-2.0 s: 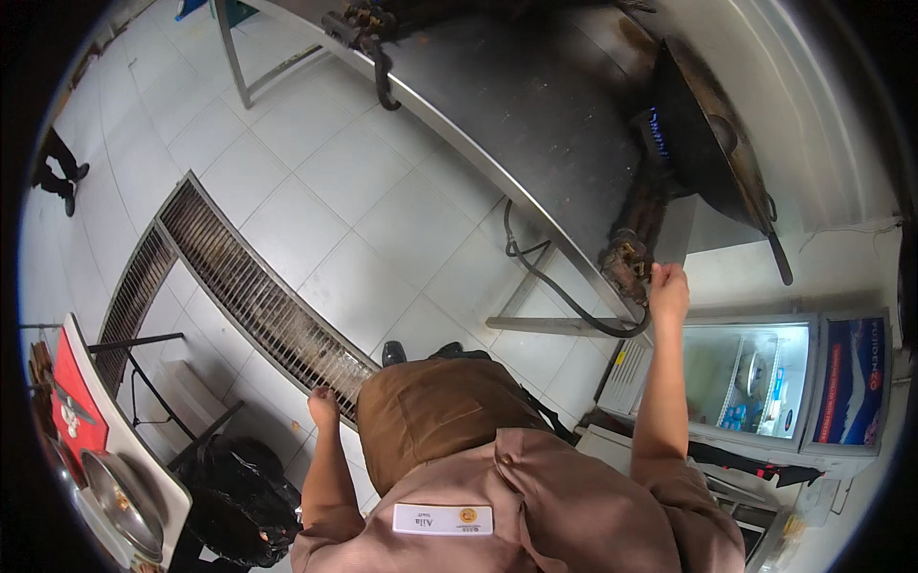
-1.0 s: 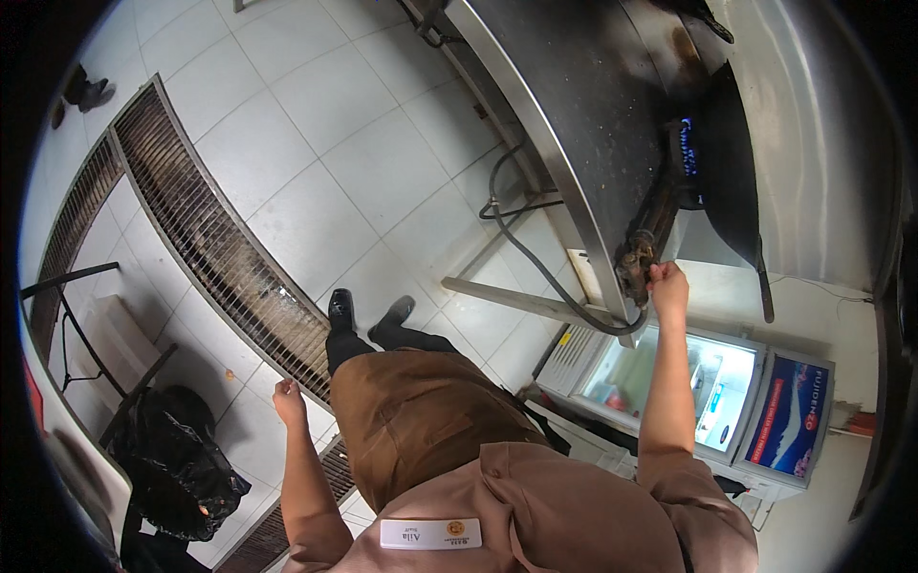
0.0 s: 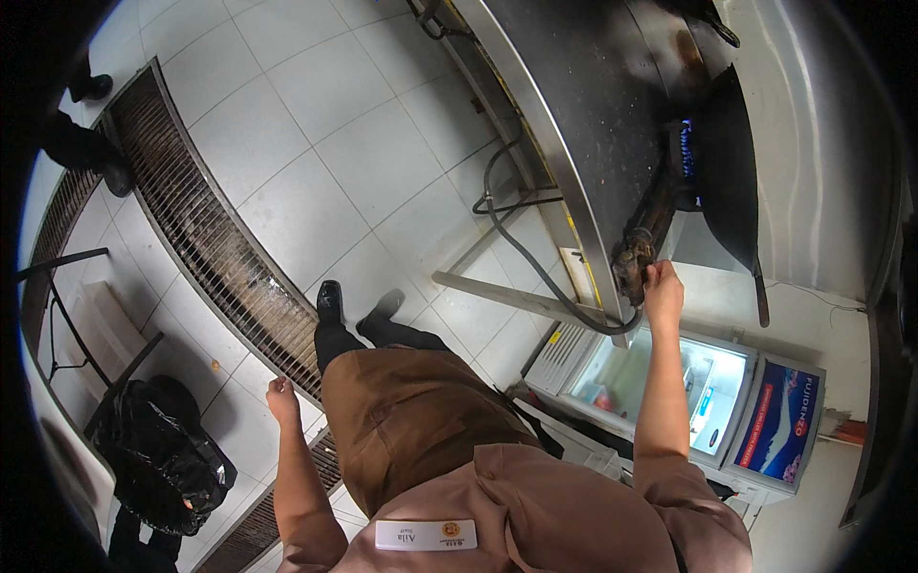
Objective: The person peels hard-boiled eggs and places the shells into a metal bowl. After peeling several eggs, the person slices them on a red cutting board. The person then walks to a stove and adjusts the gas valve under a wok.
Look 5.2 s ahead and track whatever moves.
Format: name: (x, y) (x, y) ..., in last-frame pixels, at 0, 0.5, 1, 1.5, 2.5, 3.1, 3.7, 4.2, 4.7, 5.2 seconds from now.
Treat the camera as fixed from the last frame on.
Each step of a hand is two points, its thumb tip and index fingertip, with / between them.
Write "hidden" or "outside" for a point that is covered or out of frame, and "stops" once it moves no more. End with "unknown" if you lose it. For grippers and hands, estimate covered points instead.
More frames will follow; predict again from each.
gas burner valve handle: (643, 272) (645, 272) (646, 270) (645, 268) (643, 269) (643, 270) (661, 276) (656, 275) (661, 280) (651, 273)
left hand: (286, 381)/(282, 381) (285, 377)/(283, 377) (286, 380)/(283, 380) (285, 376)/(281, 375) (285, 375)/(282, 374) (286, 376)/(282, 375) (270, 357)/(269, 355) (271, 349)/(271, 348) (261, 322)/(260, 318) (258, 320)/(254, 323)
right hand: (652, 266)/(656, 271) (649, 263)/(651, 274) (650, 262)/(652, 273) (645, 261)/(646, 273) (647, 261)/(645, 267) (648, 257)/(647, 268) (652, 271)/(656, 273) (645, 271)/(644, 276) (636, 282)/(640, 273) (633, 268)/(629, 268)

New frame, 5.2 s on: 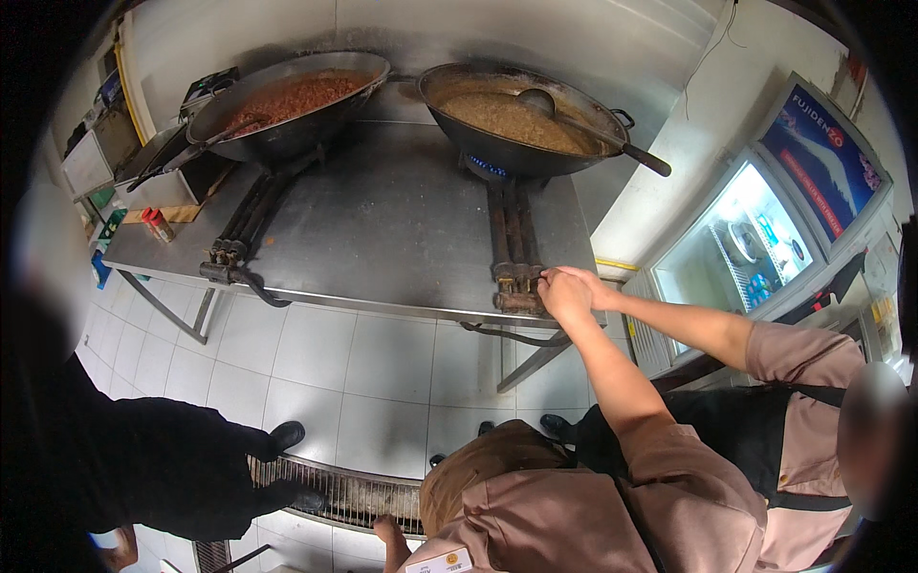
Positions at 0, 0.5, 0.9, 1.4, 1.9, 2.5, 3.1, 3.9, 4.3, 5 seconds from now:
left hand: (391, 517)/(390, 521) (391, 520)/(393, 520) (379, 509)/(381, 509) (382, 535)/(381, 537) outside (333, 553)/(332, 551) (355, 565)/(354, 565) (337, 558)/(335, 559) (362, 562)/(358, 562) outside
right hand: (543, 281)/(546, 280) (555, 287)/(561, 284) (569, 313)/(578, 320) (576, 395)/(581, 398) (584, 478)/(586, 478) (532, 503)/(537, 505) (534, 508)/(543, 508) (541, 524)/(548, 524) (558, 549)/(560, 553) (520, 483)/(527, 482)

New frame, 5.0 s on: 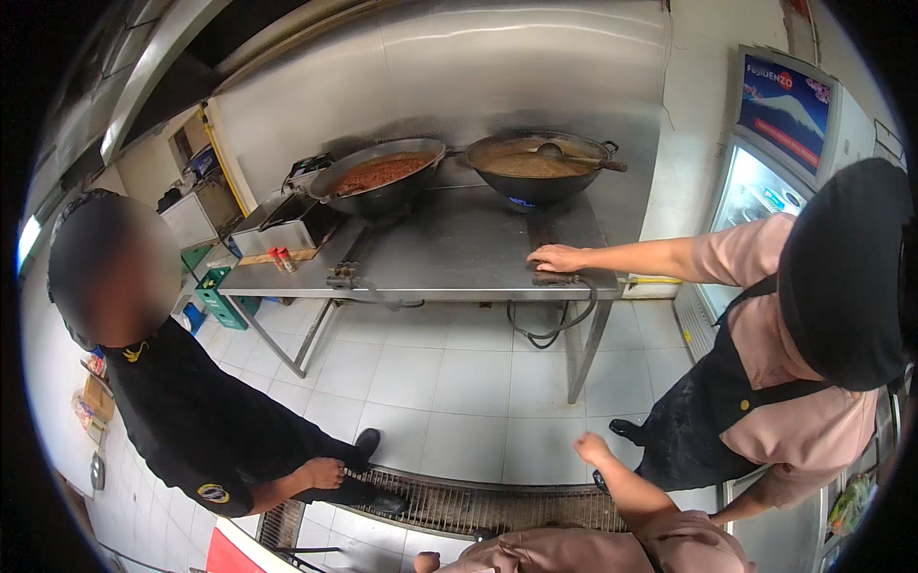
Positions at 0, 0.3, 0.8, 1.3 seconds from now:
left hand: (437, 551)/(437, 553) (418, 527)/(419, 529) (420, 458)/(422, 460) (434, 390)/(436, 394)
right hand: (572, 444)/(580, 447) (514, 351)/(523, 352) (542, 212)/(550, 210) (604, 178)/(615, 177)

